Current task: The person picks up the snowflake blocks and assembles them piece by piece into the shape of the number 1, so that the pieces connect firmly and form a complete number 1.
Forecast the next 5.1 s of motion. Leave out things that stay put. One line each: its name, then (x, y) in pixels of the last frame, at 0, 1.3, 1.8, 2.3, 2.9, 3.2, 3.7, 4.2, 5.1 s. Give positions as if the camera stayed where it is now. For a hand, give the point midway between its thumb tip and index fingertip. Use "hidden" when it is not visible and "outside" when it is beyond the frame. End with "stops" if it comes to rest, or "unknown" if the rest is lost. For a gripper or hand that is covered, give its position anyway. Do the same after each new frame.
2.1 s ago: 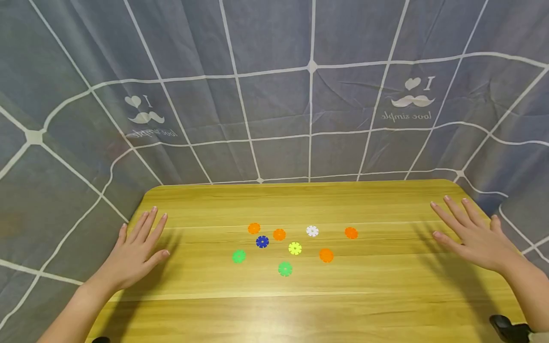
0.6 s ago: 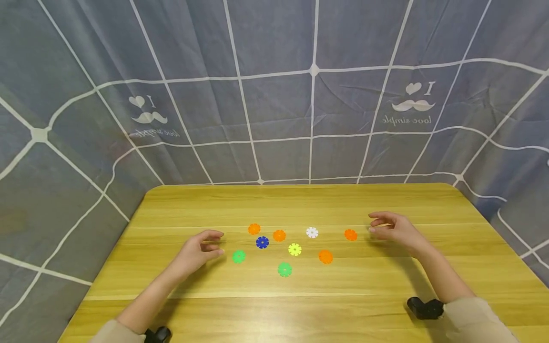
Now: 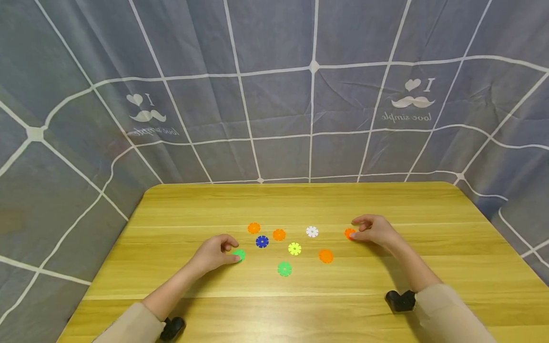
green snowflake block: (239, 255) (240, 254) (251, 250) (259, 249) (271, 248) (278, 251) (283, 252) (284, 254) (284, 259)
dark orange snowflake block: (351, 233) (350, 237) (336, 239) (322, 242) (306, 244) (300, 243) (296, 244) (295, 247) (291, 248)
left hand: (236, 254) (239, 257) (250, 250) (257, 249) (270, 249) (276, 249) (282, 250) (282, 251) (283, 255)
right hand: (349, 231) (345, 237) (333, 239) (320, 243) (303, 244) (296, 243) (294, 245) (291, 248) (288, 251)

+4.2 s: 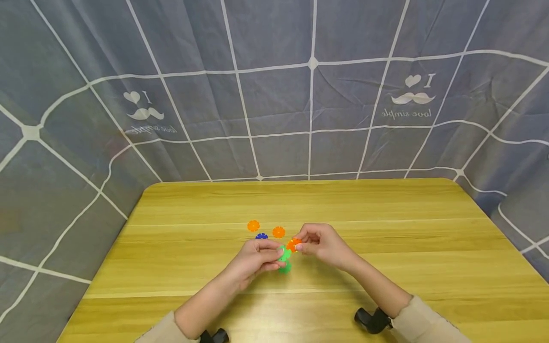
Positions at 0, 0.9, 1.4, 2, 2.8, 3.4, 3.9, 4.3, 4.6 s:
green snowflake block: (284, 253) (283, 259) (287, 261) (287, 264) stops
left hand: (282, 250) (282, 254) (284, 255) (284, 255) (292, 260) (290, 255) stops
right hand: (291, 248) (288, 250) (290, 249) (290, 250) (290, 250) (317, 243) (322, 253) (322, 252) (318, 246)

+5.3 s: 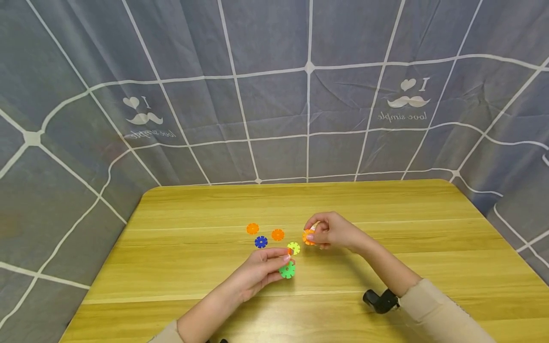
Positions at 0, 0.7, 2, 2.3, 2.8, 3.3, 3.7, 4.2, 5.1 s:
orange snowflake block: (309, 237) (298, 241) (292, 244) (292, 243) (292, 242) (292, 247) stops
right hand: (304, 237) (292, 241) (287, 240) (286, 237) (288, 237) (288, 243) (291, 243) (309, 226) (310, 225)

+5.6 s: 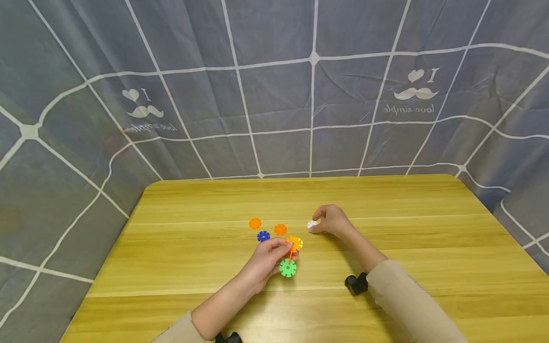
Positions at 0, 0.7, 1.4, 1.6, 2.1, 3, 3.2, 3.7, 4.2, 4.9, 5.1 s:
white snowflake block: (312, 225) (315, 228) (307, 229) (302, 231) (299, 231) (295, 235) (293, 234) (293, 230) stops
right hand: (310, 226) (312, 228) (304, 228) (300, 229) (297, 231) (292, 235) (291, 234) (290, 231) stops

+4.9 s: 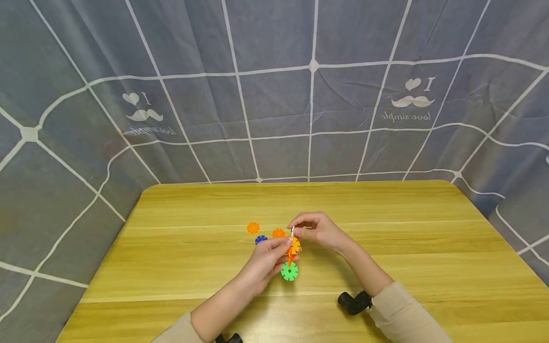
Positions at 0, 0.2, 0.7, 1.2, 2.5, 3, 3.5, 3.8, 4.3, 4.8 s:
green snowflake block: (289, 272) (289, 271) (289, 274) (284, 273) (279, 274) (278, 275) (277, 276) (279, 279) (280, 282) (278, 285)
dark orange snowflake block: (290, 257) (290, 258) (289, 260) (284, 260) (279, 261) (278, 262) (277, 263) (279, 265) (282, 269) (281, 272)
orange snowflake block: (294, 246) (294, 245) (292, 248) (287, 248) (282, 250) (281, 251) (280, 252) (282, 256) (285, 259) (286, 261)
white snowflake block: (293, 232) (292, 233) (290, 234) (285, 234) (281, 235) (279, 236) (278, 238) (282, 241) (285, 243) (287, 247)
yellow snowflake block: (298, 248) (298, 248) (298, 248) (298, 248) (295, 247) (296, 248) (295, 244) (294, 234) (289, 231) (290, 236)
left hand: (291, 241) (291, 241) (294, 237) (288, 238) (280, 238) (279, 239) (279, 241) (281, 244) (285, 246) (288, 249)
right hand: (288, 230) (287, 231) (286, 231) (291, 232) (291, 251) (291, 251) (289, 245) (290, 232) (284, 228) (285, 233)

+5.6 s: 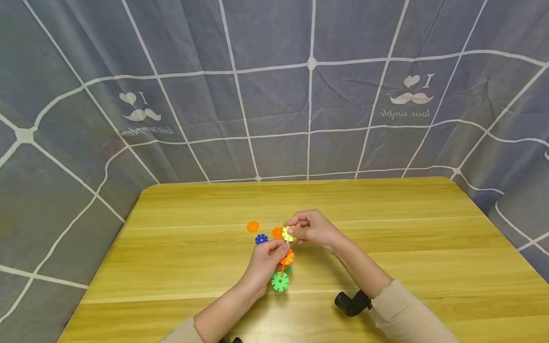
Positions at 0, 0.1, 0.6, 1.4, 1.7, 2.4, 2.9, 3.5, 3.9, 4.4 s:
green snowflake block: (280, 281) (279, 279) (282, 279) (282, 283) (282, 284) (268, 283) (260, 283) stops
dark orange snowflake block: (283, 268) (282, 266) (283, 266) (283, 270) (282, 272) (268, 271) (260, 270) stops
orange snowflake block: (287, 257) (286, 255) (286, 255) (285, 257) (284, 258) (269, 257) (261, 258) stops
white snowflake block: (288, 245) (287, 243) (286, 242) (286, 245) (285, 246) (270, 246) (261, 247) stops
yellow snowflake block: (289, 233) (289, 233) (287, 231) (286, 234) (286, 235) (271, 234) (262, 236) stops
left hand: (287, 246) (287, 245) (284, 241) (282, 239) (282, 240) (267, 240) (259, 242) stops
right hand: (284, 231) (284, 229) (284, 229) (284, 232) (283, 232) (284, 238) (280, 255) (279, 270) stops

